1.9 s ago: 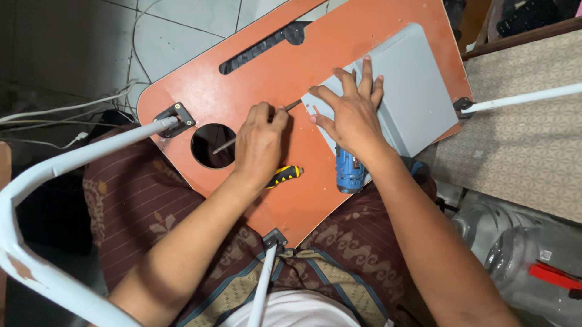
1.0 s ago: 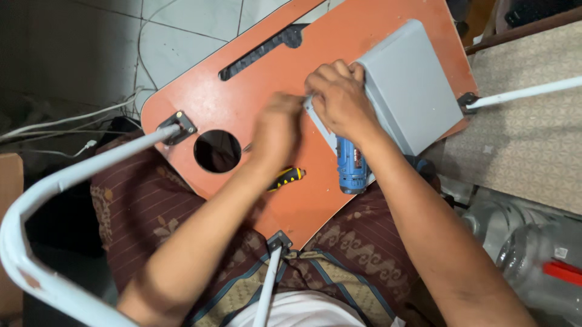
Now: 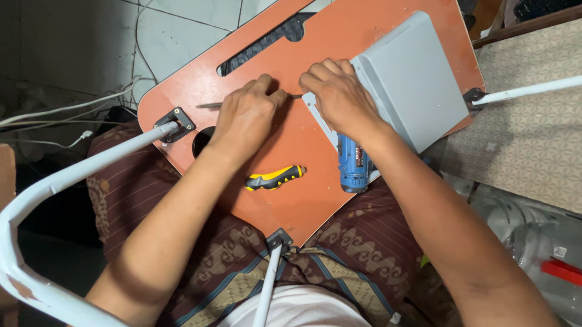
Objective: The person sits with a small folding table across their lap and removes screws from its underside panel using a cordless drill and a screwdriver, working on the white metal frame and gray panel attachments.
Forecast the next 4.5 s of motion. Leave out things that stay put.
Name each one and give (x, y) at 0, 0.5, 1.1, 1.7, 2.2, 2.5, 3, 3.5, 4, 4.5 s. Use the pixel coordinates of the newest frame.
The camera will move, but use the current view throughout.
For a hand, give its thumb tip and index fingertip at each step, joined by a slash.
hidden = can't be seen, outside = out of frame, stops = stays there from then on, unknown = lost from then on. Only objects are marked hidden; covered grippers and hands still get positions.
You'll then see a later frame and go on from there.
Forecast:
blue cordless drill: (354, 165) (354, 165) (369, 153) (388, 112) (391, 111) (392, 111) (390, 115) (392, 115) (390, 117) (393, 120)
thin metal screwdriver shaft: (249, 101) (257, 98) (259, 93) stops
left hand: (268, 104)/(280, 93) (291, 102)/(289, 97) (298, 93)/(294, 88) (300, 91)/(295, 82) (300, 91)/(295, 81) (301, 90)/(296, 82) (302, 92)/(296, 83) (302, 97)/(292, 85) stops
right hand: (320, 95)/(305, 87) (343, 95)/(329, 80) (386, 177)/(388, 128) (381, 134)/(371, 132) (385, 134)/(379, 132) (388, 133)/(377, 131) (384, 140)/(376, 135) (386, 139)/(382, 137) (385, 144)/(376, 140) (390, 151)/(386, 147)

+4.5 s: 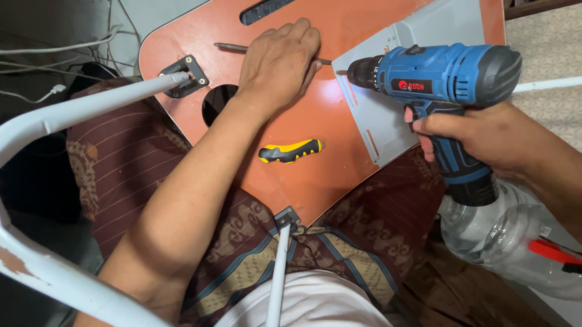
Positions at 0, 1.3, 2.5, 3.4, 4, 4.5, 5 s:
blue cordless drill: (435, 89) (438, 88) (438, 90) (439, 93) (446, 93) (461, 113) (439, 183)
thin metal screwdriver shaft: (273, 54) (274, 53) (276, 55) (276, 55) (276, 56) (273, 57) (203, 144)
left hand: (318, 64)/(307, 50) (320, 65)/(308, 50) (325, 62)/(309, 56) (325, 61)/(308, 57) (326, 64)/(308, 57) (319, 69)/(303, 61) (187, 162)/(194, 149)
right hand: (418, 127)/(412, 122) (418, 126)/(407, 118) (421, 126)/(413, 121) (420, 130)/(413, 125) (425, 128)/(417, 123) (436, 147)/(420, 128) (416, 199)/(400, 182)

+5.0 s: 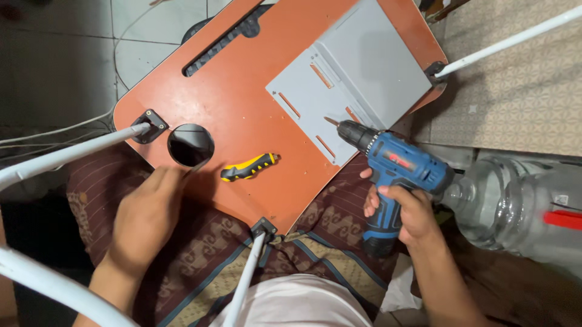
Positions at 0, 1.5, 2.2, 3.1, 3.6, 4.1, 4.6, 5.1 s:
blue cordless drill: (400, 171) (419, 111) (407, 61) (396, 36) (395, 34) (393, 32) (405, 38) (420, 41)
thin metal screwdriver shaft: (184, 176) (230, 62) (251, 46) (254, 46) (254, 45) (255, 45) (256, 50) (258, 52)
left hand: (172, 194)/(176, 182) (258, 76)/(254, 66) (287, 57)/(279, 52) (297, 34)/(288, 37) (295, 37)/(287, 38) (291, 37)/(288, 35) (293, 48)/(288, 42) (291, 49)/(290, 46)
right hand: (383, 190)/(368, 177) (406, 131)/(380, 113) (392, 78)/(373, 64) (397, 73)/(386, 72) (393, 71)/(385, 71) (392, 69)/(384, 70) (402, 75)/(390, 64) (413, 81)/(400, 68)

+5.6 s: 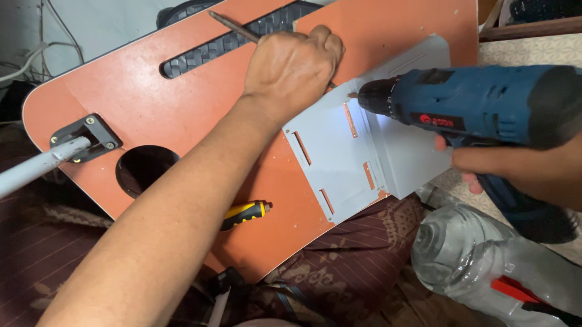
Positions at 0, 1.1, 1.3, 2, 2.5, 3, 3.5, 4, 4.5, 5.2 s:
blue cordless drill: (473, 118) (477, 116) (477, 118) (468, 120) (475, 124) (476, 127) (473, 131) (485, 216) (425, 287) (397, 280)
thin metal screwdriver shaft: (272, 50) (273, 48) (273, 48) (270, 50) (271, 50) (270, 50) (271, 50) (259, 42) (267, 126) (277, 219)
orange folding table with white legs and gray panel: (284, 130) (284, 130) (284, 130) (284, 130) (284, 130) (284, 130) (284, 130) (284, 130) (284, 130) (274, 154)
left hand: (318, 60)/(317, 54) (321, 62)/(318, 55) (318, 57)/(318, 53) (334, 51)/(314, 56) (339, 50)/(316, 53) (340, 48)/(316, 52) (343, 47)/(314, 52) (320, 30)/(299, 42) (343, 97)/(339, 95) (301, 210)/(295, 188)
right hand: (452, 161)/(444, 141) (450, 162)/(443, 142) (452, 162)/(446, 145) (446, 162)/(433, 135) (447, 163)/(436, 137) (452, 165)/(440, 145) (449, 171)/(433, 149) (454, 245)/(436, 222) (400, 307)/(393, 282) (377, 298)/(369, 278)

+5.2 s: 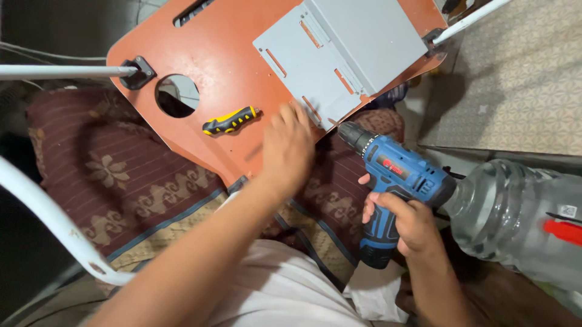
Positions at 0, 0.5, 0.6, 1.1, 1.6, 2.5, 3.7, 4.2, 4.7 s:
blue cordless drill: (393, 176) (401, 190) (401, 189) (383, 179) (376, 175) (332, 129) (312, 121) (308, 110) (295, 72)
thin metal screwdriver shaft: (277, 136) (267, 134) (256, 128) (207, 95) (209, 90) (216, 103) (215, 103) (219, 95) (212, 67)
orange folding table with white legs and gray panel: (259, 53) (263, 42) (259, 36) (240, 16) (236, 15) (238, 32) (233, 39) (237, 25) (245, 17)
left hand: (298, 127)/(290, 105) (286, 151)/(287, 113) (277, 143)/(279, 108) (223, 96)/(228, 85) (232, 92)/(239, 73) (239, 108)/(247, 92) (239, 109)/(244, 97) (241, 101)/(248, 91) (238, 78)/(241, 71)
right hand: (374, 196)/(367, 182) (379, 210)/(370, 195) (380, 210)/(371, 195) (362, 201)/(354, 185) (355, 199)/(348, 185) (320, 160)/(315, 147) (302, 151)/(303, 145) (300, 141)/(301, 138) (289, 109)/(289, 106)

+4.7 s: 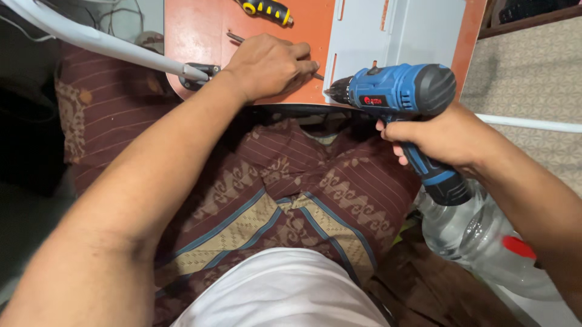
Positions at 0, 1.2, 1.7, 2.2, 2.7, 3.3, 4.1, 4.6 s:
blue cordless drill: (400, 100) (399, 94) (403, 94) (411, 96) (473, 130) (457, 185) (445, 187) (447, 153)
thin metal screwdriver shaft: (276, 56) (276, 57) (276, 57) (277, 58) (297, 88) (321, 123) (346, 121) (357, 121)
left hand: (305, 77)/(307, 69) (301, 70)/(298, 65) (300, 69)/(298, 64) (308, 75)/(300, 64) (300, 83)/(305, 74) (323, 129)/(321, 121) (345, 130)/(343, 123) (358, 131)/(356, 123)
right hand: (384, 135)/(381, 131) (387, 127)/(384, 125) (391, 126)/(387, 125) (398, 130)/(391, 126) (444, 159)/(432, 143) (433, 202)/(424, 190) (423, 204)/(415, 192) (422, 171)/(418, 161)

